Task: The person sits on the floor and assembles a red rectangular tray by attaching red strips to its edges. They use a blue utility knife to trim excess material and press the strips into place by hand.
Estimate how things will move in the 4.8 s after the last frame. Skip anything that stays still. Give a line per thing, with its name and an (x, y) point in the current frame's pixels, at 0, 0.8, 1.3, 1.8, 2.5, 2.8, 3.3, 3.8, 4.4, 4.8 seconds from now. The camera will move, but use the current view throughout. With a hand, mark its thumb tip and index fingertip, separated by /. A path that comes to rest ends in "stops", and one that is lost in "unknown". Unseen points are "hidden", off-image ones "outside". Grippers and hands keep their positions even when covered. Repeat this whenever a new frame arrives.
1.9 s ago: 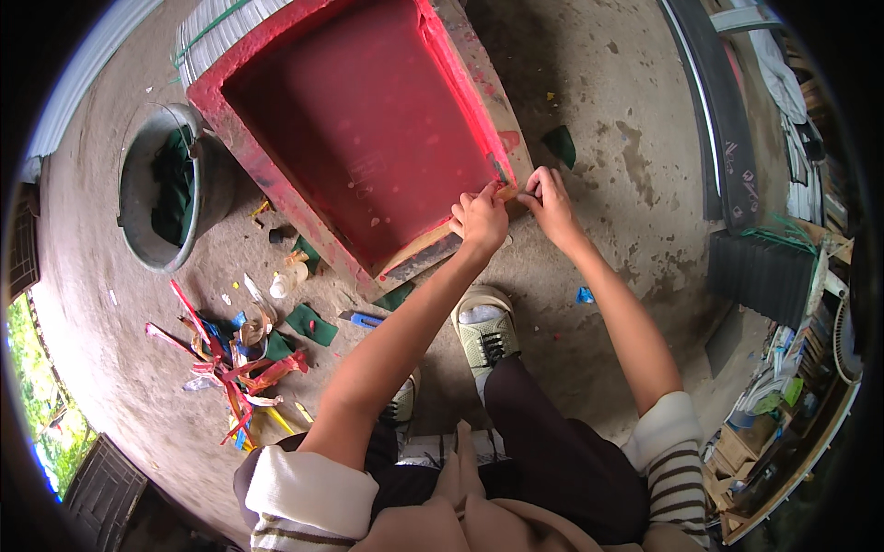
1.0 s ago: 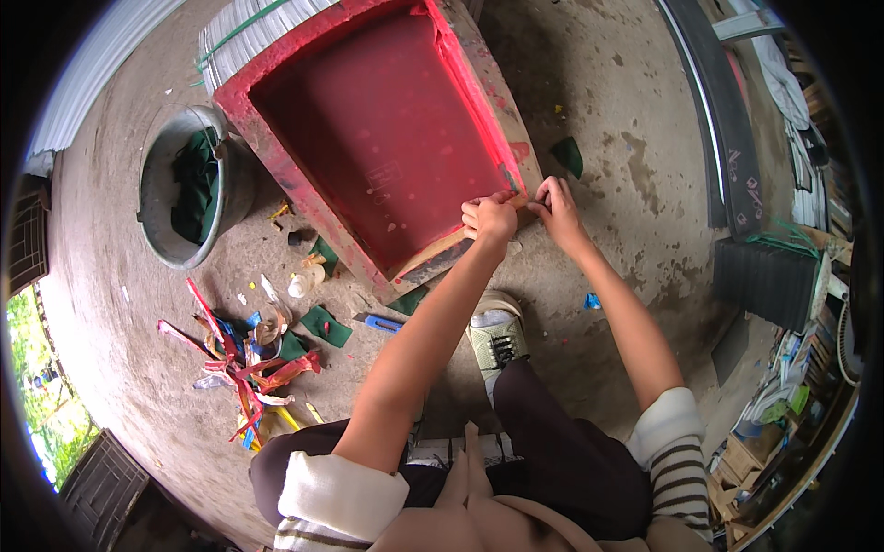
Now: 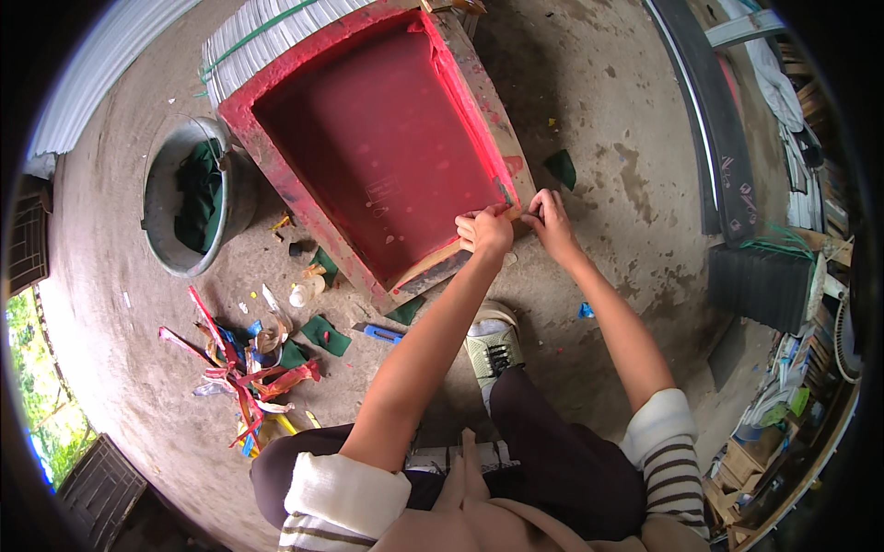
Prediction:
left hand: (500, 217)/(505, 208) (503, 211)/(504, 203) (521, 213)/(516, 200) (519, 203)/(514, 202) (517, 204)/(513, 206) (519, 208)/(513, 209) (520, 205)/(510, 210) (518, 208)/(505, 205) (522, 212)/(502, 208) (491, 216)/(482, 207)

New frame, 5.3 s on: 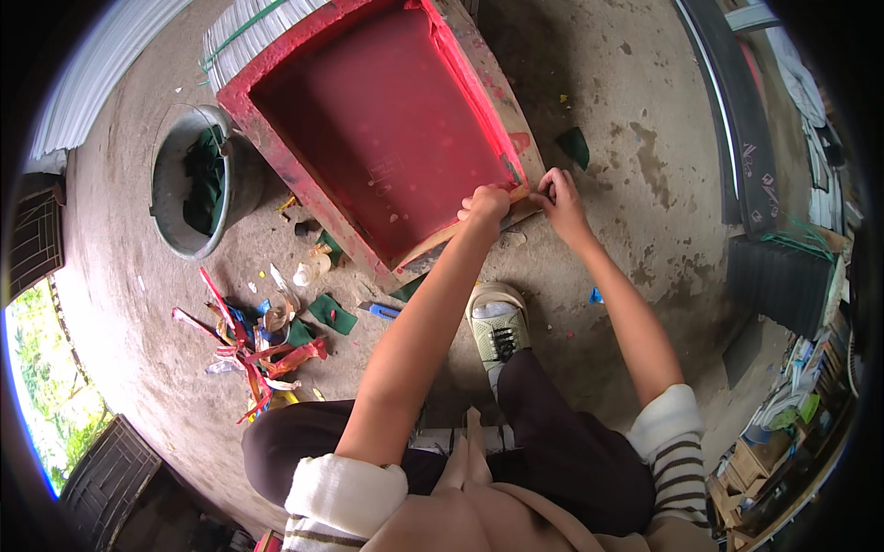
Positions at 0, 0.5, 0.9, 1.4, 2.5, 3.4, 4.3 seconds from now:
left hand: (507, 187)/(501, 186) (508, 187)/(508, 186) (508, 192)/(510, 187) (508, 183)/(508, 177) (462, 216)/(460, 200) stops
right hand: (533, 195)/(545, 187) (535, 194)/(546, 185) (535, 195)/(546, 186) (531, 193)/(544, 185) (524, 185)/(539, 121) (518, 187)/(536, 121) (551, 181)/(553, 182)

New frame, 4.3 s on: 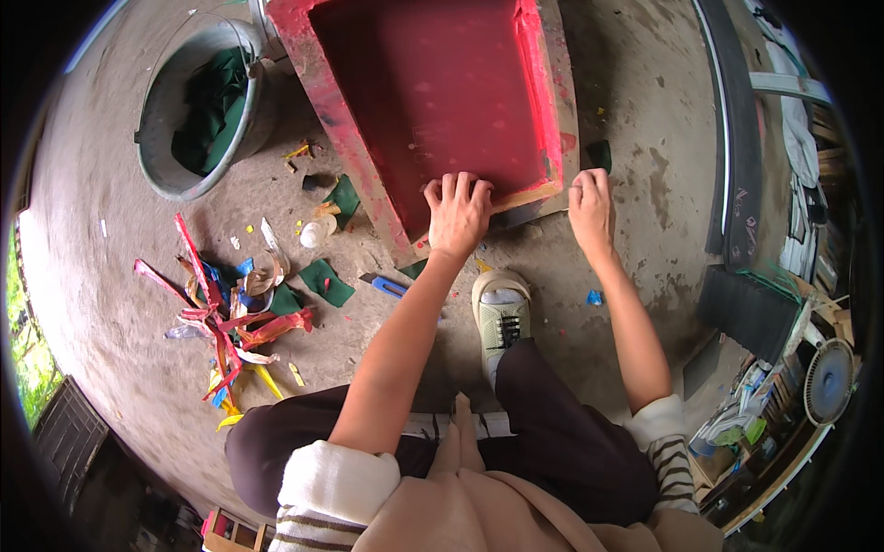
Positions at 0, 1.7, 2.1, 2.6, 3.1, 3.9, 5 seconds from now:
left hand: (485, 196)/(487, 186) (536, 181)/(533, 170) (538, 180)/(533, 168) (532, 187)/(533, 175) (544, 183)/(538, 176) (481, 184)/(482, 168) (532, 194)/(529, 175)
right hand: (577, 184)/(577, 185) (545, 198)/(554, 185) (540, 196)/(554, 183) (541, 198)/(551, 183) (534, 200)/(552, 186) (540, 179)/(551, 161) (566, 178)/(578, 159)

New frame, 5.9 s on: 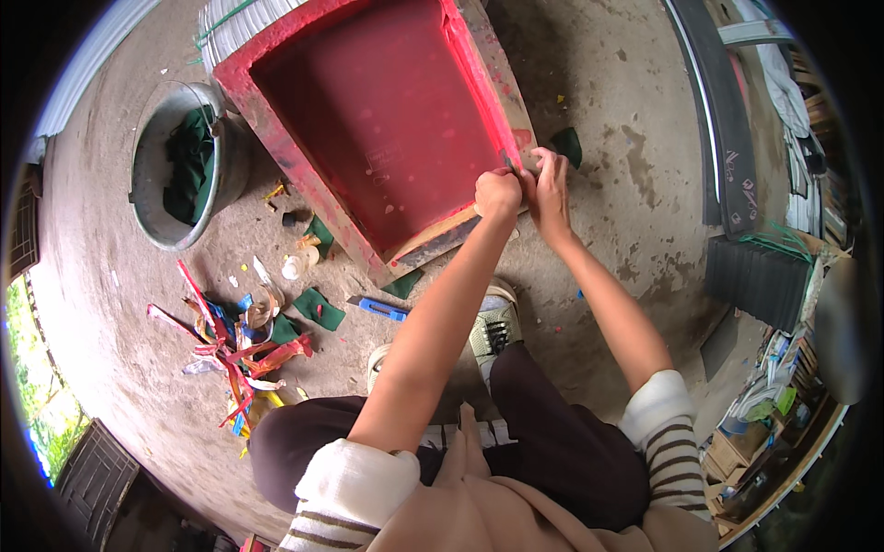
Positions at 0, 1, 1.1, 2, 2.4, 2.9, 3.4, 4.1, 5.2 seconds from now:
red wooden screen-printing frame: (383, 121) (383, 121) (383, 121) (383, 121) (383, 121) (383, 121) (383, 121) (401, 105) (411, 143)
long red tape strip: (485, 90) (485, 90) (485, 90) (469, 85) (469, 82) (466, 80) (471, 73) (517, 68) (550, 86)
left hand: (508, 175)/(510, 172) (495, 168)/(487, 171) (496, 169)/(488, 172) (500, 173)/(492, 171) (500, 161)/(500, 166) (494, 160)/(484, 168) (318, 152)/(269, 144) (321, 173)/(275, 153) (208, 18)/(188, 60)
right hand: (526, 172)/(537, 150) (515, 169)/(526, 147) (515, 170)/(525, 148) (518, 177)/(530, 147) (518, 180)/(529, 151) (509, 176)/(513, 153) (501, 164)/(499, 158) (519, 164)/(515, 152) (518, 174)/(521, 170)

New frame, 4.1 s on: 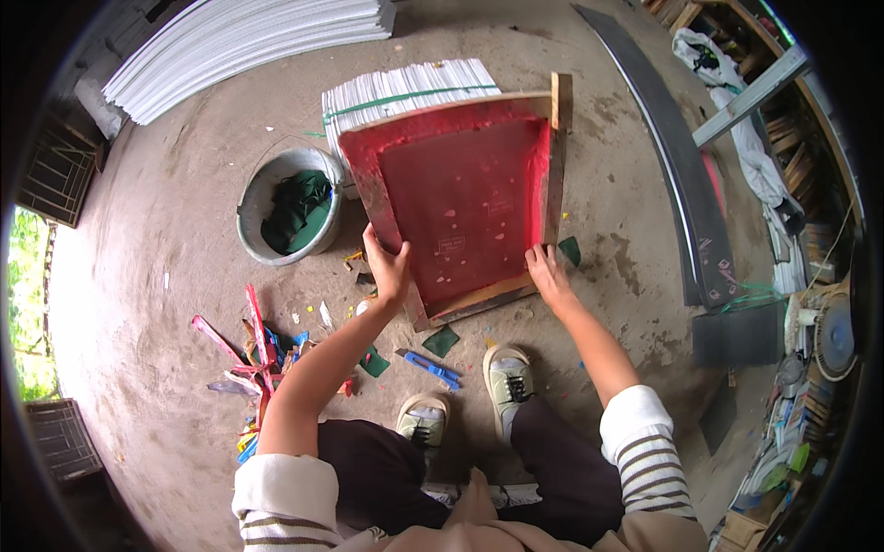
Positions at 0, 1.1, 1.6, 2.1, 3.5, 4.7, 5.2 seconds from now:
red wooden screen-printing frame: (463, 210) (482, 220) (485, 220) (490, 225) (487, 220) stops
long red tape strip: (537, 193) (560, 207) (552, 209) stops
left hand: (407, 242)/(378, 220) (406, 118)/(374, 132) (457, 151)/(393, 140) (469, 152)/(403, 142) (466, 141)/(403, 134) (461, 139)/(422, 100) (523, 148)/(474, 110)
right hand: (536, 263)/(533, 254) (535, 274)/(537, 271) (532, 279)/(533, 280) (538, 276)/(541, 280) (525, 268)/(546, 265) (541, 240)/(532, 249) (540, 242)/(535, 257)

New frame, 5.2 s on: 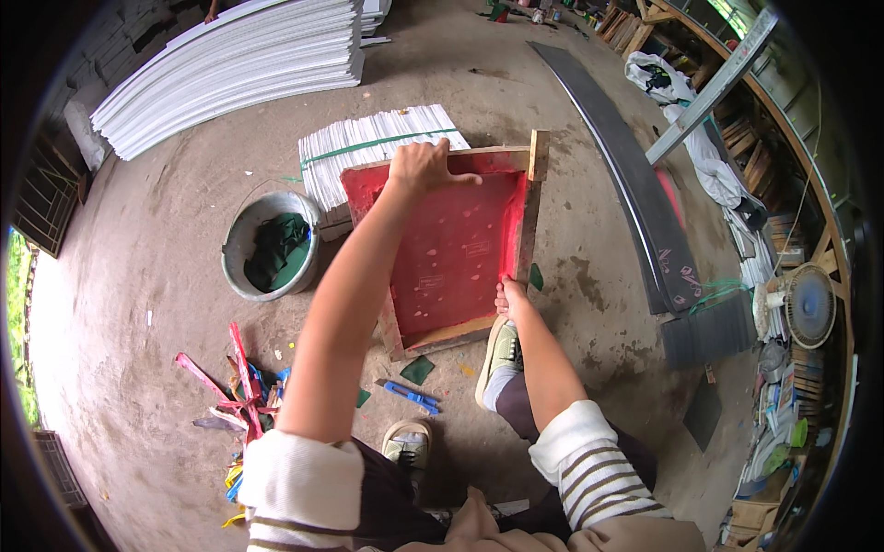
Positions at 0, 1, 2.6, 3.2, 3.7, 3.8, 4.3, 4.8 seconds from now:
red wooden screen-printing frame: (446, 250) (458, 276) (452, 268) (458, 274) (430, 259) (454, 253) (423, 252) (440, 250)
long red tape strip: (512, 237) (523, 274) (518, 266) (542, 286) (476, 265) (498, 263) (455, 260) (511, 191)
left hand: (478, 185)/(434, 155) (500, 205)/(453, 177) (496, 203)/(445, 177) (503, 203)/(454, 180) (422, 187)/(438, 160) (447, 179)/(464, 155) (458, 173)/(426, 162) (463, 150)/(438, 158)
right hand: (504, 272)/(500, 285) (522, 289)/(511, 307) (513, 244)/(504, 256) (541, 286)/(522, 303) (463, 288)/(490, 267) (486, 277)/(510, 259) (490, 186)/(505, 194) (505, 187)/(509, 202)

